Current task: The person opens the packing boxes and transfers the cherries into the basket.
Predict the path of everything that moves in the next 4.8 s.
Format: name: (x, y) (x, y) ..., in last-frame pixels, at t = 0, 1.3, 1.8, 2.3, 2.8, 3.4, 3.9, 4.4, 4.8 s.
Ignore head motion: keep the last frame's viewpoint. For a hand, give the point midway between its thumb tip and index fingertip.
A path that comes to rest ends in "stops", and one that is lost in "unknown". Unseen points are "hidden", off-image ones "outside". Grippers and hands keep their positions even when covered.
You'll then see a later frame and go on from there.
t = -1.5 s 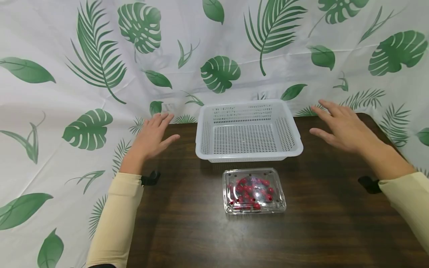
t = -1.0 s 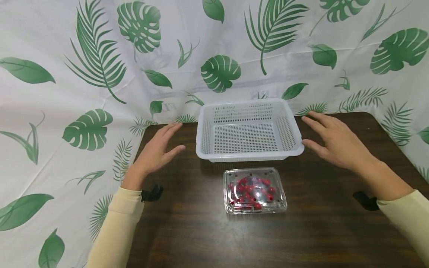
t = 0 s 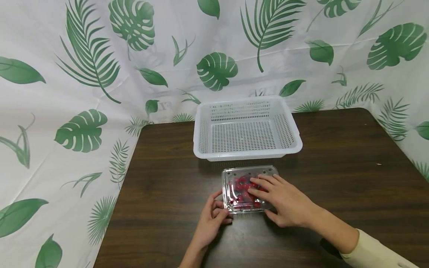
left hand: (228, 199) (226, 198) (227, 198) (227, 197) (225, 196) (230, 197) (230, 197) (231, 198) (227, 188)
right hand: (258, 201) (256, 198) (256, 197) (254, 196) (253, 197) (251, 198) (255, 187) (258, 185) (260, 185)

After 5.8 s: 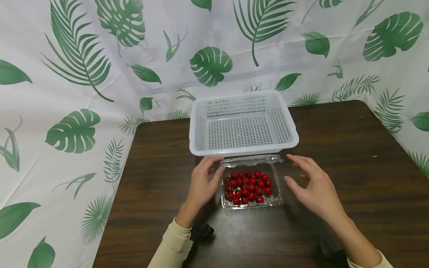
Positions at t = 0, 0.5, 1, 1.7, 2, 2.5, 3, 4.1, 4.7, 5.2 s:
clear plastic clamshell cherry box: (251, 183) (243, 187) (234, 199) (233, 203) (234, 200) (236, 193) stops
left hand: (226, 164) (213, 170) (201, 184) (203, 209) (206, 217) (209, 216) (191, 202) (199, 198) stops
right hand: (288, 168) (288, 182) (278, 199) (279, 188) (275, 175) (269, 160) (272, 157) (276, 177) (255, 191) (252, 193)

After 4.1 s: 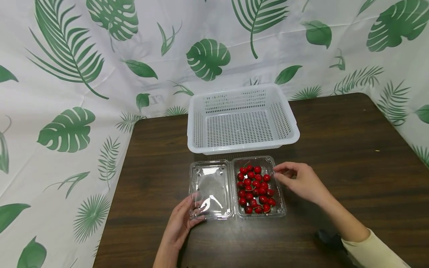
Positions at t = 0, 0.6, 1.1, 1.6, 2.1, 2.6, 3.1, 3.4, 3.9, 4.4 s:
red cherry: hidden hidden hidden (251, 186) (258, 176) (274, 141) (271, 137) (270, 137) (263, 133) (263, 133)
right hand: (276, 174) (255, 189) (251, 191) (250, 191) (258, 173) (273, 136) (272, 130) (270, 132) (270, 134) (255, 183)

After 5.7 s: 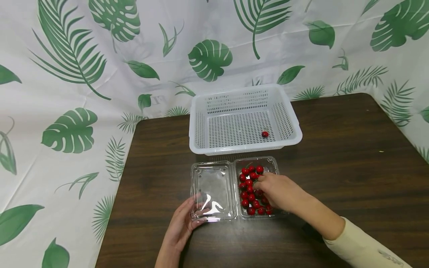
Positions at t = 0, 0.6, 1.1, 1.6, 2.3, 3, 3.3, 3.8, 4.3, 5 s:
red cherry: (258, 186) (264, 163) (271, 140) (272, 136) (260, 137) stops
red cherry: hidden hidden (250, 190) (250, 190) (250, 190) (250, 190) (250, 190) (251, 192) (251, 191) (259, 171)
right hand: (263, 194) (262, 165) (269, 141) (269, 136) (255, 174) (250, 192) (249, 192) (248, 194) (250, 192) (258, 172)

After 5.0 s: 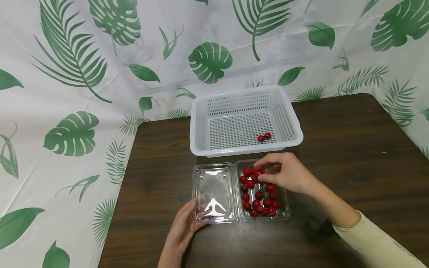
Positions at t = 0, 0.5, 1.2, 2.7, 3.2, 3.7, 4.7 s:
red cherry: (259, 173) (266, 144) (272, 138) (270, 141) stops
red cherry: (251, 185) (251, 185) (251, 185) (251, 185) (251, 185) (249, 187) (252, 176)
right hand: (259, 174) (267, 144) (272, 137) (251, 185) (249, 186) (247, 190) (253, 177)

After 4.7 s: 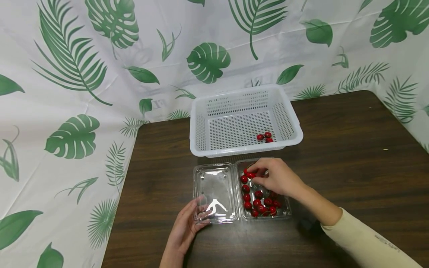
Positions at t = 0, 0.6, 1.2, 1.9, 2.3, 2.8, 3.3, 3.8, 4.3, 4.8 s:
red cherry: (251, 175) (263, 147) (271, 135) (258, 142) stops
red cherry: (246, 188) (246, 188) (246, 188) (246, 188) (246, 188) (246, 188) (246, 188) (246, 189) (246, 188) (247, 173)
right hand: (253, 177) (265, 149) (273, 135) (276, 134) (274, 135) (253, 175) (246, 191) (245, 191) (247, 190) (249, 175)

